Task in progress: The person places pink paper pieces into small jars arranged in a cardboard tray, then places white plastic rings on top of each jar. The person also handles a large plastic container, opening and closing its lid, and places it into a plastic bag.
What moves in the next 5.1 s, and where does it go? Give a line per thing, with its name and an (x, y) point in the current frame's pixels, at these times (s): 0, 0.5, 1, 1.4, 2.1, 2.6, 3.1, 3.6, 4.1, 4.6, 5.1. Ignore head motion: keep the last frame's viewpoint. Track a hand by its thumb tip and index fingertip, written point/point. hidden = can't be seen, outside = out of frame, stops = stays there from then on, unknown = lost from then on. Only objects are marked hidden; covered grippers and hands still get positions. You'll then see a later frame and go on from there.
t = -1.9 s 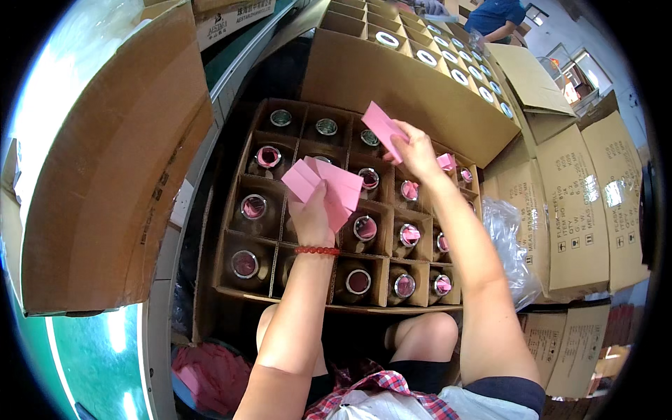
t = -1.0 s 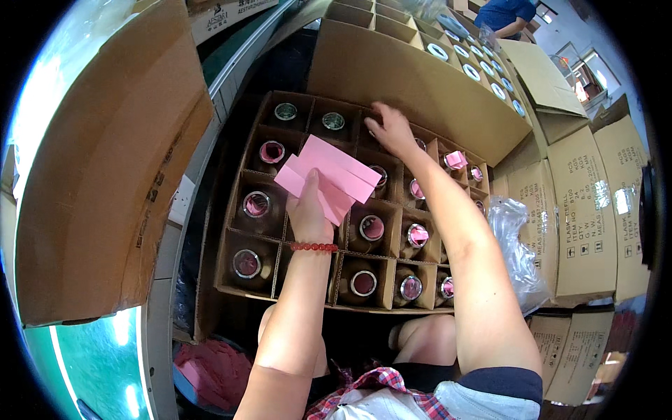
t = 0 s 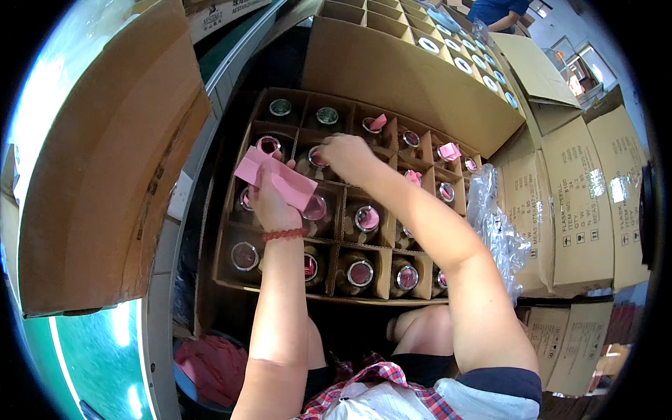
pink paper slip: (277, 178) (297, 169) (299, 160) (338, 107) (327, 114) stops
pink paper slip: hidden hidden hidden hidden hidden hidden hidden (217, 367) (271, 321) (365, 229) (285, 107)
left hand: (262, 163)/(263, 156) (282, 159)/(284, 158) (283, 158)/(292, 145) (289, 161)/(302, 159) (300, 158)/(313, 154) (280, 167)/(275, 160) (222, 371)/(210, 371) (223, 368)/(223, 370) (295, 350)/(296, 337) (324, 177)/(354, 186) (277, 173)/(293, 168)
right hand: (333, 159)/(328, 159) (321, 165)/(323, 152) (317, 166)/(319, 148) (354, 103)/(352, 104) (315, 131)/(329, 113) (330, 145)/(330, 124) (446, 247)/(442, 236) (396, 316)/(389, 306) (289, 321)/(280, 306) (374, 245)/(374, 227) (296, 102)/(294, 102)

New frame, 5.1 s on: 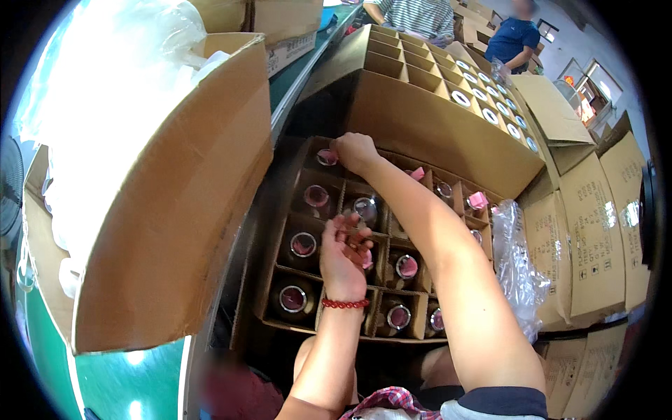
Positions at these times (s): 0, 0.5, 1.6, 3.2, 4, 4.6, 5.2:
clear plastic bag: (519, 268) (519, 268) (507, 280) (518, 308) (515, 288) (518, 298) (518, 298)
left hand: (330, 224)/(344, 219) (329, 225)/(340, 220) (345, 228)/(357, 229) (516, 309)/(517, 299) (271, 388)/(272, 381) (280, 389)/(279, 382) (68, 207)/(46, 157)
right hand: (340, 153)/(337, 152) (315, 164)/(323, 155) (502, 256)/(503, 253) (495, 326)/(502, 317) (501, 254)/(497, 253) (457, 207)/(464, 193) (455, 252)/(457, 240)

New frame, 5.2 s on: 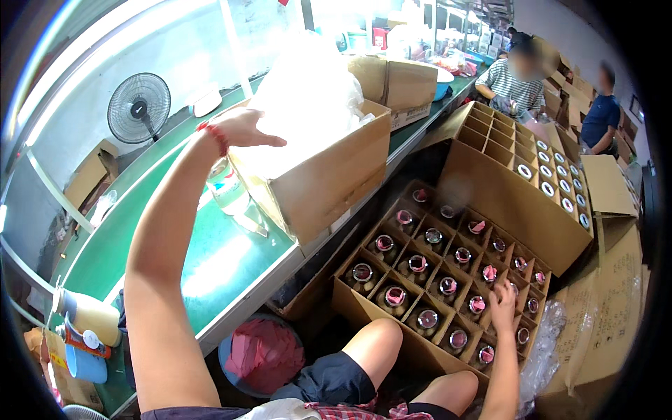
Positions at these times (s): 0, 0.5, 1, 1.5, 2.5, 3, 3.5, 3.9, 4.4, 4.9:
bunch of white plastic rings: hidden hidden (284, 151) (283, 109) (382, 135) (476, 297) (482, 303) (479, 296) stops
white plastic ring: hidden hidden hidden hidden hidden hidden (497, 328) (514, 359) (507, 370) (506, 368)
left hand: (280, 141)/(261, 114) (290, 174)/(282, 157) (275, 154)/(284, 136) (276, 107)/(283, 95) (360, 99)/(375, 95) (470, 278)/(484, 278) (480, 291)/(487, 291) (474, 283)/(481, 285) (478, 283)/(485, 284) (479, 288)/(484, 285)
right hand: (493, 295)/(497, 287) (508, 388)/(509, 383) (497, 395)/(498, 390) (485, 383)/(485, 378) (473, 352)/(477, 341) (494, 355)/(504, 348) (503, 337)/(504, 336) (515, 370)/(518, 368) (506, 382)/(510, 378) (502, 378)/(506, 371)

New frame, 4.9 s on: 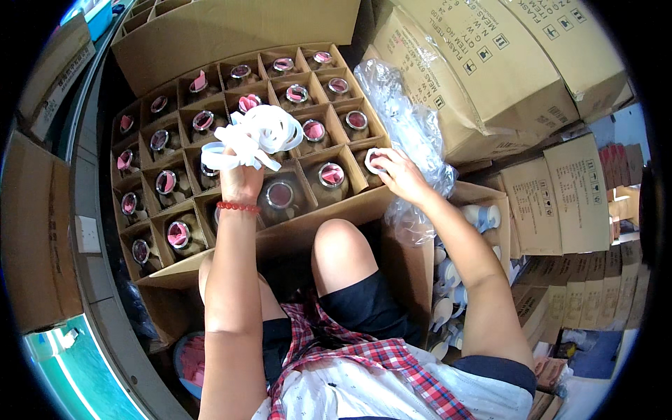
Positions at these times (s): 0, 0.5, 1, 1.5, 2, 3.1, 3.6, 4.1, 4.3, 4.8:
white plastic ring: hidden hidden hidden hidden hidden hidden hidden hidden (279, 125) (342, 65)
left hand: (239, 135)/(243, 124) (236, 135)/(245, 127) (238, 135)/(244, 125) (237, 134)/(245, 124) (232, 134)/(239, 123) (231, 133)/(241, 125) (234, 135)/(243, 127) (240, 131)/(252, 123) (243, 129)/(257, 121) (232, 131)/(240, 123)
right hand: (381, 174)/(376, 165) (373, 168)/(369, 158) (378, 162)/(379, 156) (378, 163)/(371, 148) (387, 166)/(383, 158) (369, 131)/(368, 125) (369, 131)/(362, 125) (294, 142)/(278, 129) (291, 129)/(286, 114) (348, 72)/(349, 66)

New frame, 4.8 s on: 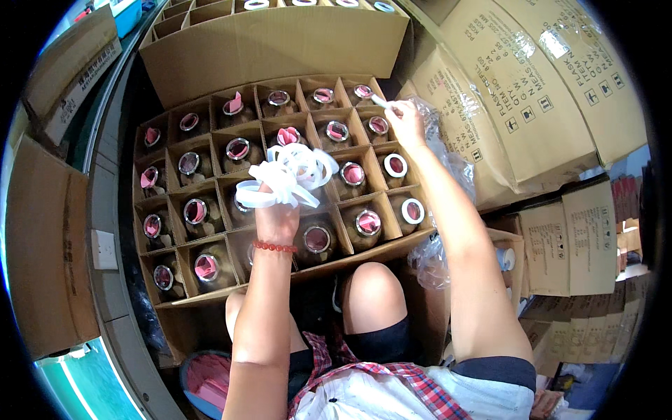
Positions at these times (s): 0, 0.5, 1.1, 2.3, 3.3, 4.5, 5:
bunch of white plastic rings: (286, 175) (250, 173) (238, 172) (235, 170) (244, 168) (263, 161) (261, 143)
white plastic ring: (381, 102) (375, 124) stops
left hand: (270, 169)/(278, 160) (229, 171)/(240, 164) (219, 172)/(227, 164) (216, 172)/(226, 164) (224, 169)/(234, 162) (244, 156)/(258, 149) (252, 140)/(254, 132)
right hand: (387, 111)/(389, 104) (384, 136)/(378, 131) (397, 136)/(388, 129) (345, 149)/(343, 137) (341, 129)/(342, 123) (311, 149)/(303, 134) (362, 85)/(363, 80)

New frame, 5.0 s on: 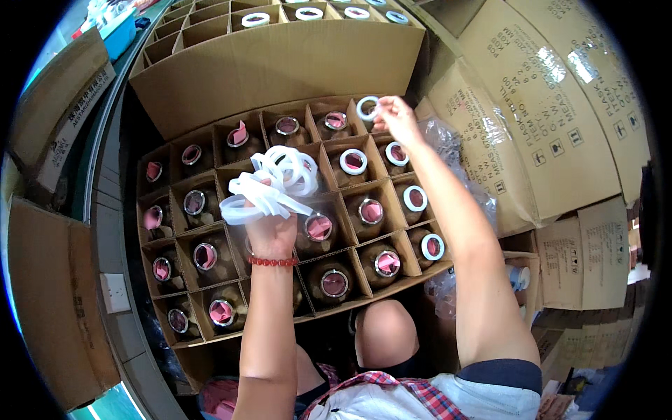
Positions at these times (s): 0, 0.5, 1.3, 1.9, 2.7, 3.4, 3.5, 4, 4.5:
bunch of white plastic rings: (271, 185) (252, 206) (256, 202) (255, 197) (240, 199) (234, 199) (234, 200) (239, 197) (230, 200)
white plastic ring: hidden hidden (269, 172) (333, 114) (335, 118) (335, 112) (336, 113) (336, 112) (290, 128)
left hand: (260, 184)/(262, 172) (243, 207)/(248, 187) (251, 195)/(256, 184) (240, 194)/(253, 184) (228, 194)/(238, 182) (219, 196)/(230, 185) (218, 196)/(229, 187) (227, 192)/(234, 181) (208, 193)/(224, 181)
right hand: (377, 107)/(378, 101) (383, 108)/(385, 105) (299, 184)/(284, 178) (345, 120)/(341, 112) (343, 132)/(339, 122) (348, 119)/(340, 112) (350, 118)/(340, 108) (357, 122)/(335, 107) (283, 178)/(256, 171)

